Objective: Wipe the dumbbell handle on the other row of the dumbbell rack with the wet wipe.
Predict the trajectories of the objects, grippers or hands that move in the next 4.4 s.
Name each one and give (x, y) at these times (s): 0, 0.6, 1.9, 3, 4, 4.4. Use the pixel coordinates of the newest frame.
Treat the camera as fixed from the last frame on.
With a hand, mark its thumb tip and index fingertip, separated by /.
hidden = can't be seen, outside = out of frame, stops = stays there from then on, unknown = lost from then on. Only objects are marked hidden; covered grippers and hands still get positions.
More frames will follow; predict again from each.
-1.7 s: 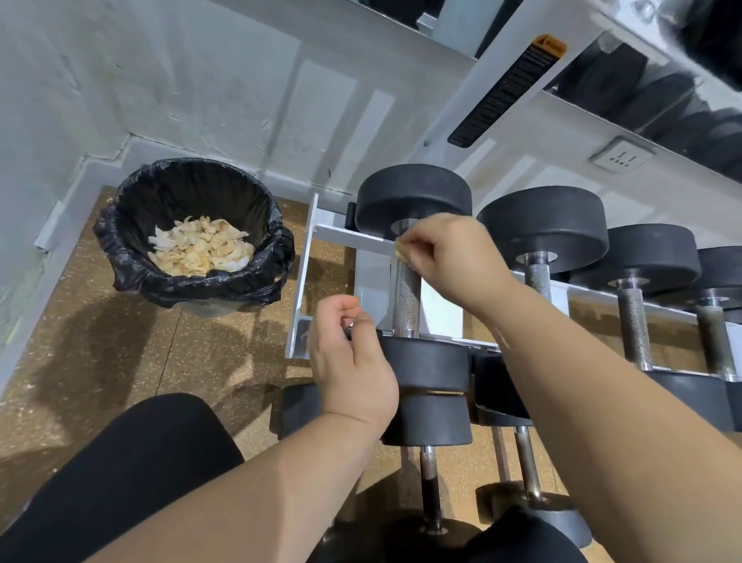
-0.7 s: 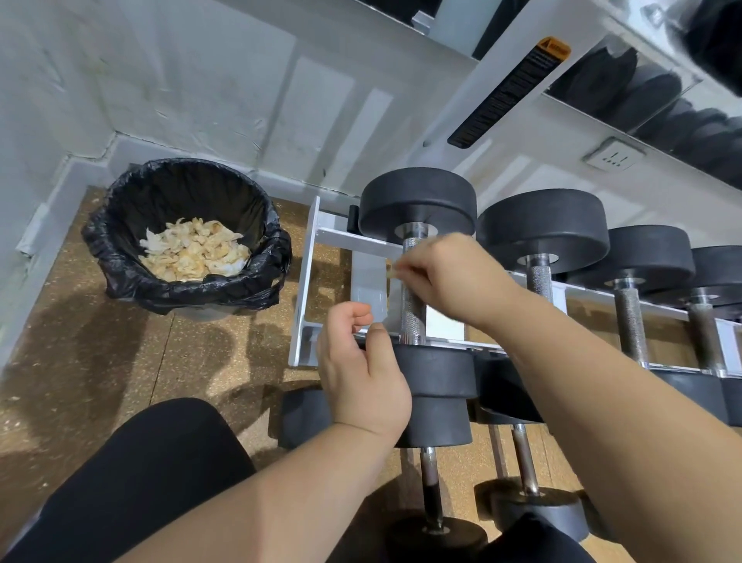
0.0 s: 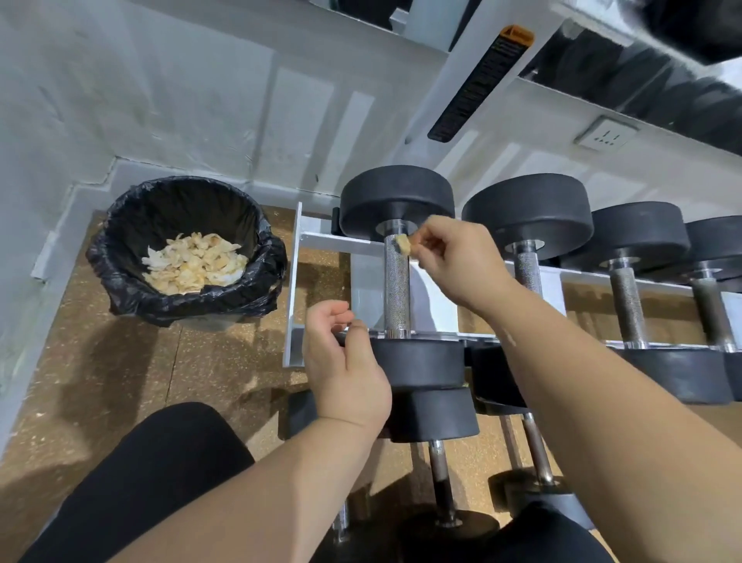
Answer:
stained crumpled wet wipe: (401, 244) (405, 278) (407, 267) (406, 255) (389, 238) (391, 242)
left hand: (354, 324)/(352, 305) (358, 309)/(358, 303) (378, 290)/(359, 283) (381, 293)/(370, 289) (392, 298)/(372, 285) (395, 303)/(367, 283)
right hand: (412, 248)/(415, 249) (404, 279)/(414, 287) (402, 267)/(409, 277) (404, 255)/(407, 261) (400, 233)/(391, 238) (397, 242)/(392, 241)

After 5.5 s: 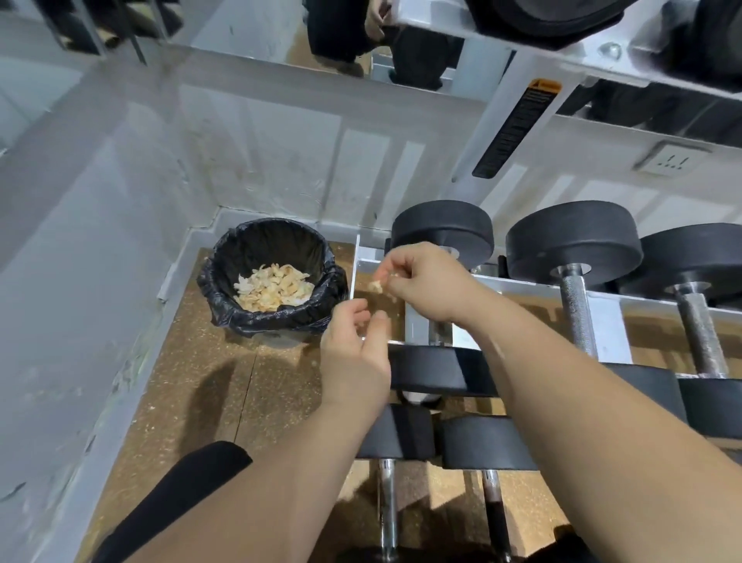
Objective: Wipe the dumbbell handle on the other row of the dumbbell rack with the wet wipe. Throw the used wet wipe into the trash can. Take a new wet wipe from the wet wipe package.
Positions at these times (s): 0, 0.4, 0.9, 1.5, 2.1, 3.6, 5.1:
stained crumpled wet wipe: (376, 286) (288, 236) hidden hidden hidden hidden hidden
left hand: (384, 309)/(377, 299) (263, 294)/(248, 294) (277, 95)/(271, 121) unknown
right hand: (391, 282)/(378, 283) (316, 251)/(298, 231) (450, 126)/(415, 128) unknown

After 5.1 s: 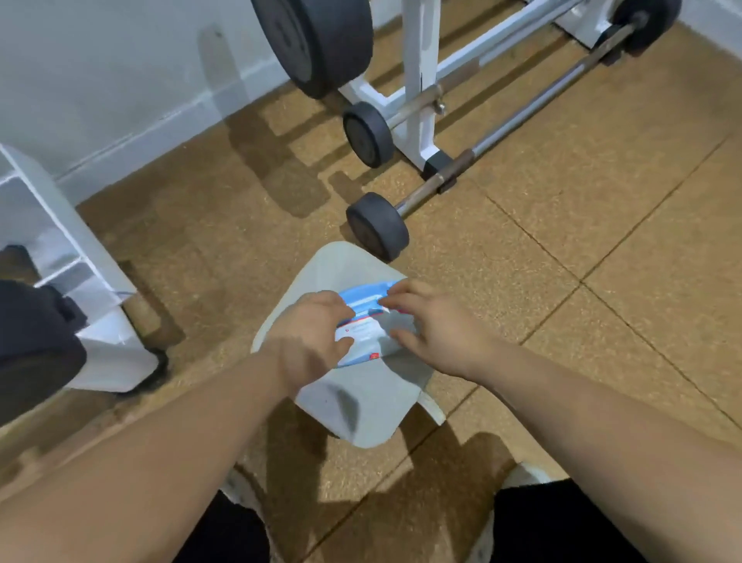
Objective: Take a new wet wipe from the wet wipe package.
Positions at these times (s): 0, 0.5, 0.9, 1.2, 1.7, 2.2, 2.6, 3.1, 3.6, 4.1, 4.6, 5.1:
blue and white wet wipe package: (364, 324) (371, 325) (355, 329) (347, 333) (342, 334) (345, 334) (341, 336) (342, 335) (346, 332) (363, 330) (354, 335) (354, 335)
clean white wet wipe: hidden hidden hidden hidden hidden hidden hidden (343, 330) (348, 319) (390, 258) (386, 239) (431, 139)
left hand: (356, 340)/(345, 327) (370, 330)/(345, 317) (319, 281)/(319, 267) (330, 320)/(320, 297) (338, 340)/(332, 316) (333, 348)/(333, 333) (318, 343)/(330, 332) (320, 338)/(331, 324) (323, 336)/(334, 321) (353, 332)/(340, 325) (376, 248)/(377, 256) (379, 114)/(395, 112)
right hand: (397, 335)/(387, 309) (391, 335)/(388, 302) (383, 330)/(379, 300) (354, 334)/(364, 319) (344, 324)/(349, 332) (353, 327)/(350, 327) (340, 330)/(348, 339) (343, 319)/(348, 328) (343, 314)/(356, 308) (397, 250)/(396, 264) (386, 242)/(389, 244) (434, 164)/(483, 157)

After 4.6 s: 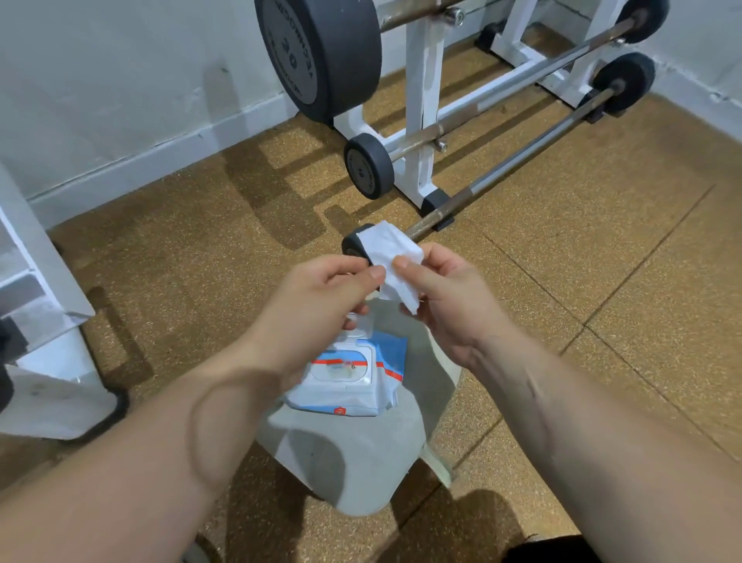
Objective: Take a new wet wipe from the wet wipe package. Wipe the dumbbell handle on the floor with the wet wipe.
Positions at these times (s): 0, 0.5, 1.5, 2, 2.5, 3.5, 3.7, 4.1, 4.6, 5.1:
clean white wet wipe: (392, 260) (468, 119) hidden hidden hidden hidden hidden outside outside outside
left hand: (381, 269)/(382, 279) (403, 92)/(425, 85) unknown
right hand: (391, 265)/(396, 266) (469, 150)/(539, 134) unknown

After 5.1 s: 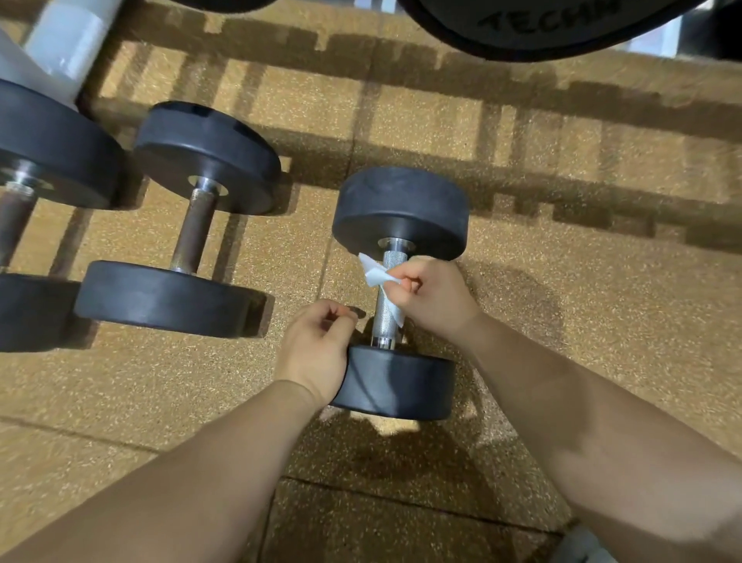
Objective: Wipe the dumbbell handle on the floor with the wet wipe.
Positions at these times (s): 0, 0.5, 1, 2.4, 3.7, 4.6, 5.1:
small black dumbbell with shiny chrome handle: (388, 300) (390, 300) (388, 300) (388, 299) (389, 299) (388, 297) (359, 292)
left hand: (349, 317)/(357, 318) (350, 317)/(356, 321) (352, 316)/(358, 324) (350, 319)/(357, 324) (351, 317)/(358, 323) (415, 324)/(379, 327) (335, 325)/(319, 304)
right hand: (385, 286)/(387, 289) (390, 293)/(380, 280) (393, 277)/(384, 268) (387, 287)/(393, 277) (388, 276)/(397, 268) (381, 267)/(389, 267) (364, 273)/(371, 274)

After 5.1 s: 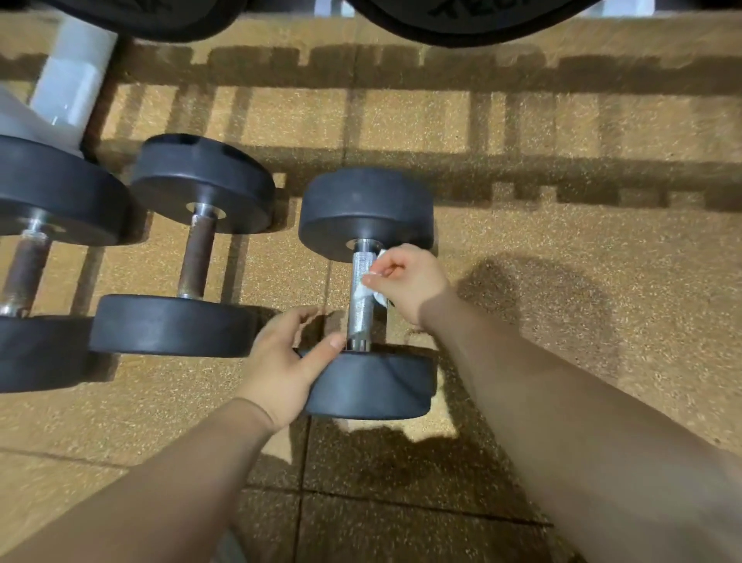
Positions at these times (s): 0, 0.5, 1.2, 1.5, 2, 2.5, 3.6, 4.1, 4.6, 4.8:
clean white wet wipe: (378, 282) (331, 283) (343, 314) (338, 292) (339, 305) (337, 302) (356, 302) (378, 298) (411, 306) (435, 275)
small black dumbbell with shiny chrome handle: (362, 298) (330, 300) (329, 298) (332, 298) (333, 298) (332, 298) (348, 299) (390, 299) (426, 302) (446, 304)
left hand: (336, 334)/(323, 314) (311, 327)/(309, 304) (306, 323)/(308, 310) (310, 324)/(313, 310) (309, 321)/(315, 315) (307, 320)/(315, 320) (337, 318)/(343, 320) (348, 339)/(346, 329) (398, 350)/(393, 319) (441, 378)/(426, 327)
right hand: (365, 278)/(372, 278) (326, 272)/(334, 273) (327, 307)/(336, 304) (331, 288)/(342, 281) (335, 301)/(348, 301) (328, 316)/(333, 303) (345, 309)/(346, 305) (383, 314)/(373, 304) (424, 318)/(415, 310) (448, 266)/(428, 254)

